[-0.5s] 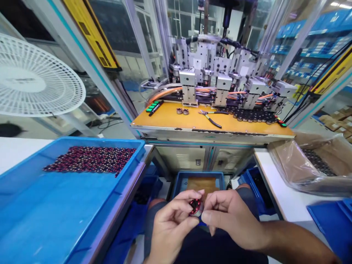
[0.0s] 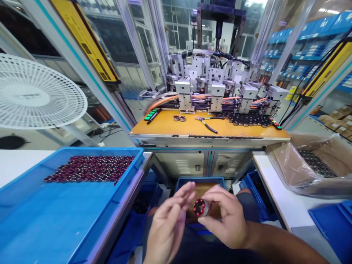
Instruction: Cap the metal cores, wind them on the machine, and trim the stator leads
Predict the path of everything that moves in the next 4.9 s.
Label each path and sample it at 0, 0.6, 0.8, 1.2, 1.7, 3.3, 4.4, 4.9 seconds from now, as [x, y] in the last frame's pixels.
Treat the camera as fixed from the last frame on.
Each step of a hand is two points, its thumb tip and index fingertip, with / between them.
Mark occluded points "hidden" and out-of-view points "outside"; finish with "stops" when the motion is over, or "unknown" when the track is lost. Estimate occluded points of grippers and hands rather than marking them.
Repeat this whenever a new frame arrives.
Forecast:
red-wound stator: [201, 208] [200, 216] [195, 207] [192, 206] [190, 208] [169, 192] hidden [183, 203]
green and black cutting pliers: [206, 122] [206, 122] [206, 122] [206, 122] [206, 122] [207, 121] [207, 216] [207, 218]
left hand: [178, 204]/[182, 203] [207, 225]/[203, 207] [194, 217]/[197, 205] [187, 214]/[195, 206] [187, 216]/[193, 206] [163, 202]/[166, 198] unknown
right hand: [199, 219]/[199, 205] [209, 222]/[202, 208] [200, 220]/[205, 211] [201, 209]/[204, 214] [190, 230]/[198, 218] [201, 128]/[204, 121] [209, 242]/[197, 212] [216, 248]/[197, 210]

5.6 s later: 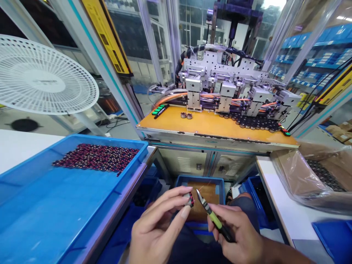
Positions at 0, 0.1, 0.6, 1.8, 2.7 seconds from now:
red-wound stator: [189, 199] [187, 200] [188, 206] [184, 209] [73, 257]
green and black cutting pliers: [213, 216] [215, 216] [220, 233] [209, 228] [212, 121]
left hand: [184, 209]/[190, 203] [182, 208]/[188, 204] [178, 219]/[166, 205] [176, 222]/[163, 205] [45, 254]/[71, 239]
right hand: [215, 241]/[200, 209] [214, 242]/[204, 207] outside/[214, 223] outside/[197, 238] [214, 132]/[212, 118]

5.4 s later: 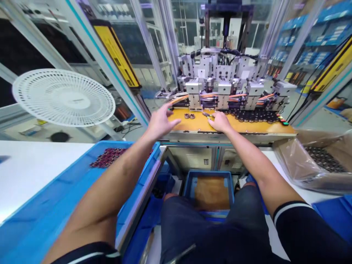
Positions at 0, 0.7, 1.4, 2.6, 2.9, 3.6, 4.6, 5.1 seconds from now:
green and black cutting pliers: [210, 117] [207, 118] [203, 126] stops
copper-wound stator: [192, 116] [191, 134] [189, 171] [205, 180] [200, 180] [206, 184] [212, 197] [206, 190]
right hand: [208, 121]/[211, 118] [206, 122]/[209, 119] [208, 167]/[195, 159] [209, 179]/[211, 179] [208, 182]/[212, 186] [208, 187]/[216, 187] [212, 195]/[211, 189] [208, 176]/[216, 180]

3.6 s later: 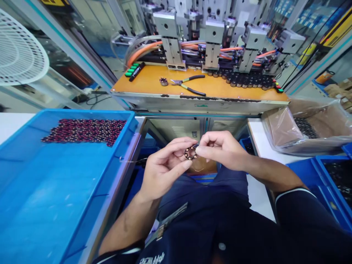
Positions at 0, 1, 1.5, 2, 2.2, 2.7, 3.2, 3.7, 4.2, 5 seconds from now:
copper-wound stator: [191, 153] [199, 165] [190, 159] [185, 157] [189, 159] [189, 160] [187, 163] [188, 168] [189, 162] [190, 157]
left hand: [191, 164]/[190, 147] [202, 173]/[205, 157] [193, 169]/[190, 150] [189, 168]/[183, 149] [192, 168]/[187, 151] [192, 173]/[189, 152] [197, 178]/[189, 155] [192, 186]/[195, 159] [198, 178]/[194, 155] [193, 171]/[187, 155]
right hand: [191, 154]/[202, 155] [196, 163]/[196, 156] [191, 141]/[202, 146] [187, 144]/[201, 147] [190, 152]/[198, 154] [195, 158]/[198, 163] [196, 161]/[196, 164] [199, 172]/[195, 170] [198, 165]/[199, 167] [201, 159]/[201, 163]

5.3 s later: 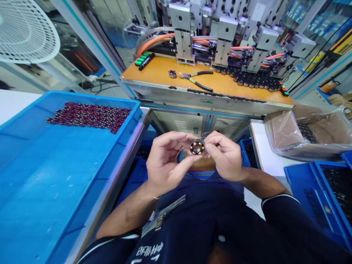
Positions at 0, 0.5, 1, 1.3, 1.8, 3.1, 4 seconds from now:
copper-wound stator: [197, 147] [202, 151] [204, 152] [201, 143] [203, 153] [200, 139] [199, 134]
left hand: [199, 159]/[185, 137] [204, 167]/[189, 140] [202, 158]/[205, 150] [201, 158]/[198, 142] [196, 154]/[205, 148] [203, 154]/[191, 137] [193, 135]/[190, 129]
right hand: [205, 146]/[205, 151] [212, 147]/[211, 150] [211, 157]/[209, 158] [211, 147]/[210, 148] [212, 152]/[210, 152] [208, 131]/[210, 140] [202, 143]/[197, 135]

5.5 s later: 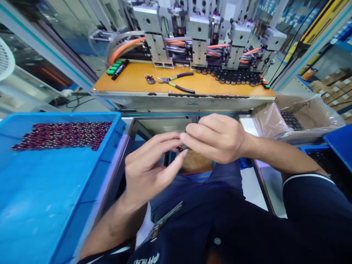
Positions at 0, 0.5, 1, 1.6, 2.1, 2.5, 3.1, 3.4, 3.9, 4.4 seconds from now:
green and black cutting pliers: [175, 82] [175, 82] [175, 82] [187, 89] [202, 160] [194, 161] [195, 158] [200, 153] [196, 157] [194, 156]
copper-wound stator: [182, 147] [169, 139] [165, 141] [144, 139] [163, 137] [164, 142] [166, 142] [165, 145] [167, 145] [168, 148]
left hand: [184, 153]/[187, 142] [173, 150]/[173, 145] [166, 149]/[168, 143] [148, 147]/[149, 143] [164, 146]/[165, 140] [165, 150]/[167, 144] [167, 151]/[168, 145] [165, 154]/[151, 143] [166, 158]/[133, 137] [165, 157]/[142, 134]

